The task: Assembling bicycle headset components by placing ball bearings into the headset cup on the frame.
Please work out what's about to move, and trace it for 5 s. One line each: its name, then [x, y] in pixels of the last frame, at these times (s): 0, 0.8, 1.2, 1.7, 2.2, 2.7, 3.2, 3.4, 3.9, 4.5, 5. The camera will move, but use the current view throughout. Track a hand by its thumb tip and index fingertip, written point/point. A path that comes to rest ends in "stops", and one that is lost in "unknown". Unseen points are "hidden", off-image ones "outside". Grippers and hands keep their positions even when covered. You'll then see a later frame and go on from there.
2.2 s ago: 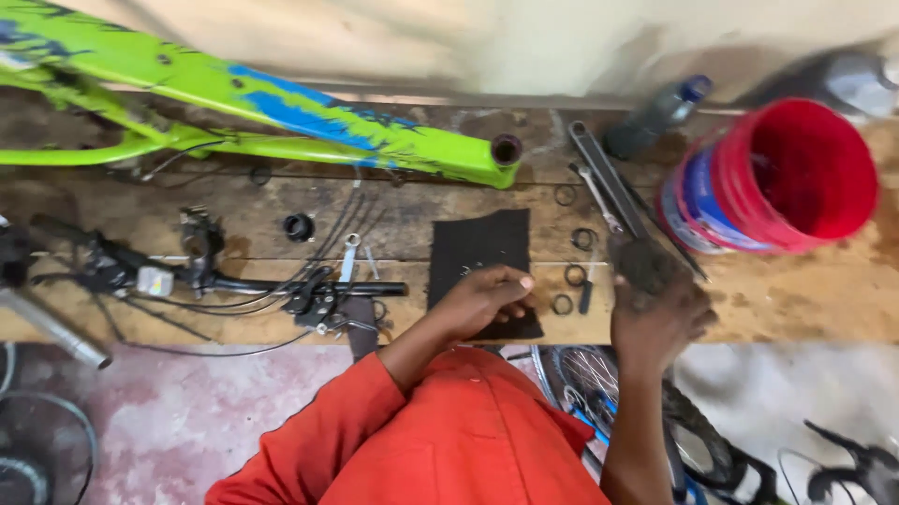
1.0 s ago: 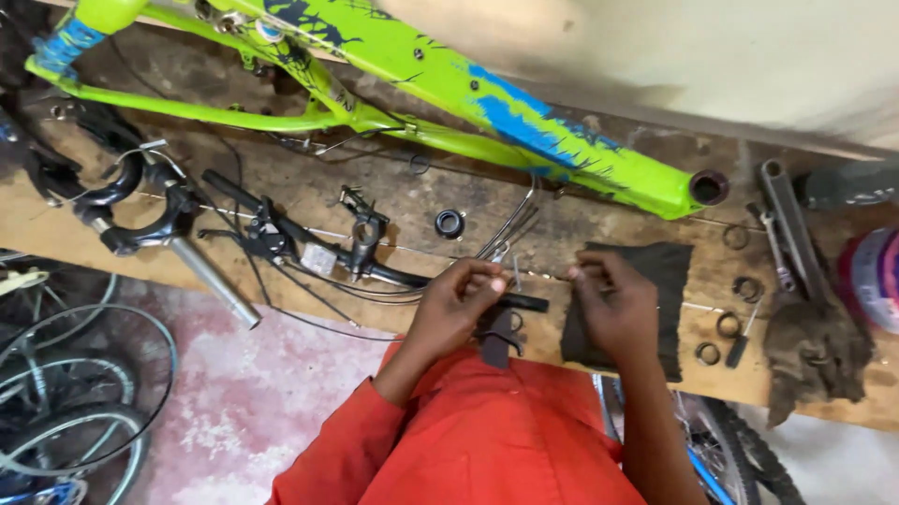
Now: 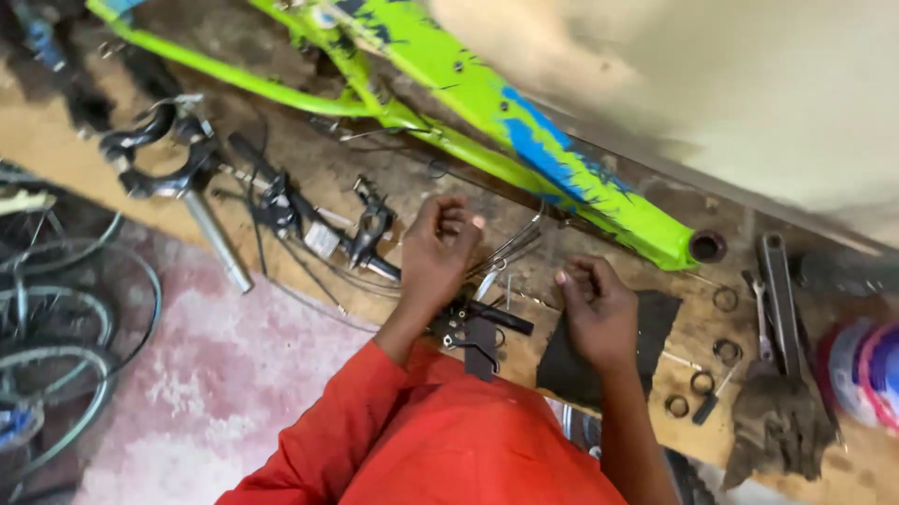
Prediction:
lime green and blue bicycle frame: [480, 95] [480, 95] [480, 95] [483, 88] [472, 119] [484, 147] [471, 169] [467, 177] [461, 210] [490, 217] [535, 174]
left hand: [473, 220]/[461, 201] [536, 211]/[523, 190] [545, 208]/[533, 178] [478, 51]/[484, 53] [470, 87]/[454, 73] [482, 146]/[462, 113] [485, 185]/[462, 149] [483, 195]/[459, 157] [451, 242]/[445, 185] [459, 261]/[460, 198] [472, 169]/[475, 147]
right hand: [564, 274]/[571, 259] [613, 257]/[611, 253] [665, 230]/[609, 234] [660, 206]/[603, 225] [664, 198]/[608, 218] [696, 203]/[637, 214] [664, 207]/[644, 217] [659, 216]/[634, 229] [664, 241]/[657, 236] [712, 278]/[727, 213] [790, 301]/[783, 194]

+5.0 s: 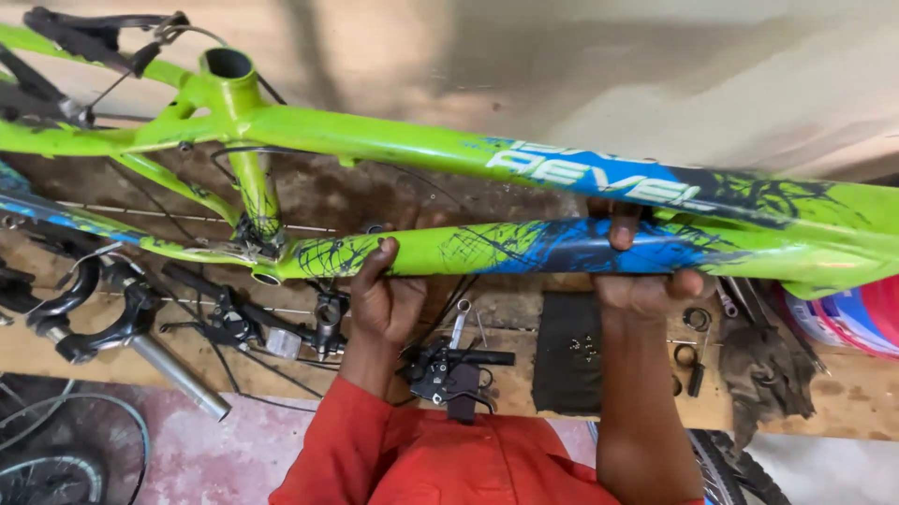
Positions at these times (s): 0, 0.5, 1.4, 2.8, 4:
lime green and blue bicycle frame: [442, 251] [426, 217] [422, 215] [383, 241] [414, 255]
left hand: [396, 242]/[393, 220] [384, 205]/[387, 187] [405, 225]/[371, 245] [628, 319]/[549, 294] [612, 329]/[607, 340]
right hand: [710, 283]/[672, 189] [631, 244]/[594, 204] [571, 258]/[571, 226] [563, 290]/[548, 285] [581, 314]/[570, 343]

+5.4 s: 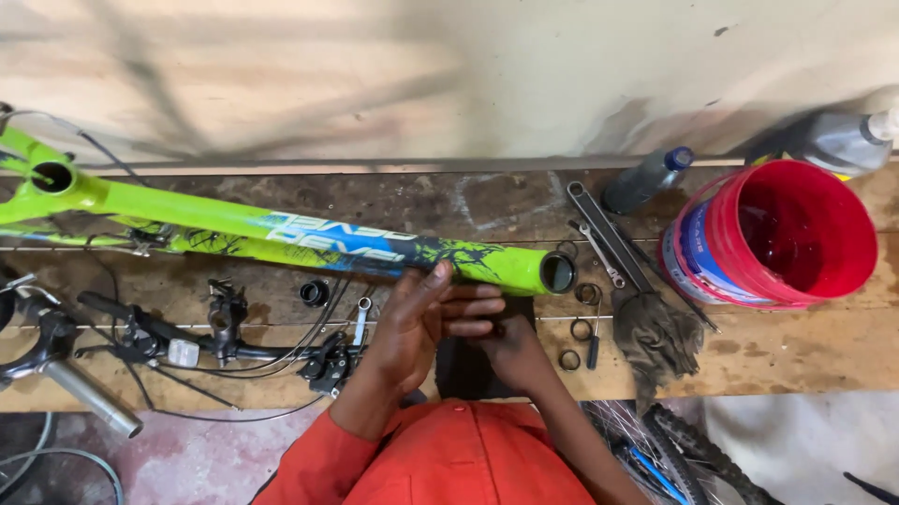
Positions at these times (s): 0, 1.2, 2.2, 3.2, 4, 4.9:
lime green and blue bicycle frame: [274, 241] [307, 241] [252, 234] [230, 230] [219, 233] [217, 237]
left hand: [442, 266]/[453, 268] [455, 268]/[459, 272] [432, 266]/[448, 288] [407, 263]/[423, 306] [410, 278]/[434, 311] [418, 275]/[442, 306]
right hand: [470, 339]/[461, 316] [780, 309]/[776, 280] [586, 363]/[568, 280] [573, 380]/[610, 284] [602, 414]/[585, 295] [562, 389]/[638, 294]

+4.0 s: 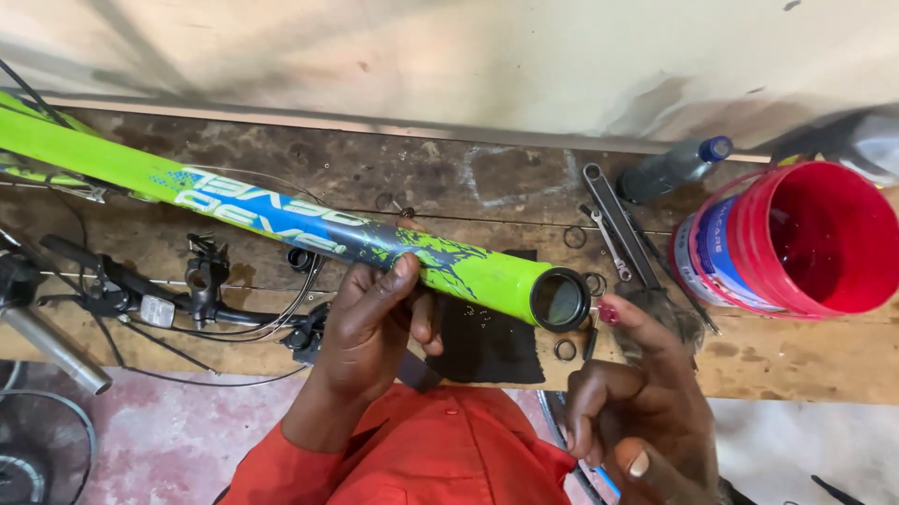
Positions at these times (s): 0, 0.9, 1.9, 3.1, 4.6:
lime green and blue bicycle frame: [190, 189] [188, 194] [195, 202] [184, 214] [196, 219]
left hand: [410, 260]/[434, 298] [420, 257]/[444, 293] [424, 265]/[438, 304] [396, 297]/[416, 265] [392, 305]/[412, 270]
right hand: [630, 447]/[611, 300] [577, 405]/[682, 310] [527, 378]/[561, 257] [521, 438]/[570, 313] [506, 462]/[561, 324]

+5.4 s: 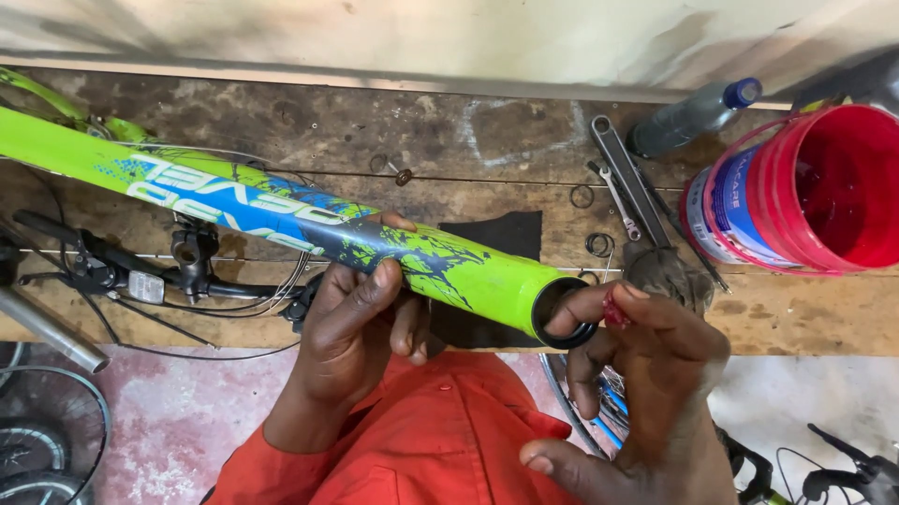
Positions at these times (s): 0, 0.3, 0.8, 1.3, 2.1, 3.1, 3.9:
lime green and blue bicycle frame: [155, 180] [160, 175] [168, 175] [189, 185] [197, 178] [150, 165] [149, 183]
left hand: [389, 268]/[412, 226] [390, 267]/[413, 225] [380, 266]/[402, 228] [366, 287]/[387, 252] [380, 289]/[397, 229] [550, 301]/[558, 285] [556, 300]/[544, 299]
right hand: [535, 458]/[626, 301] [540, 456]/[630, 300] [605, 427]/[819, 325] [560, 371]/[654, 288] [540, 354]/[725, 258] [572, 312]/[735, 235] [575, 323]/[731, 233]

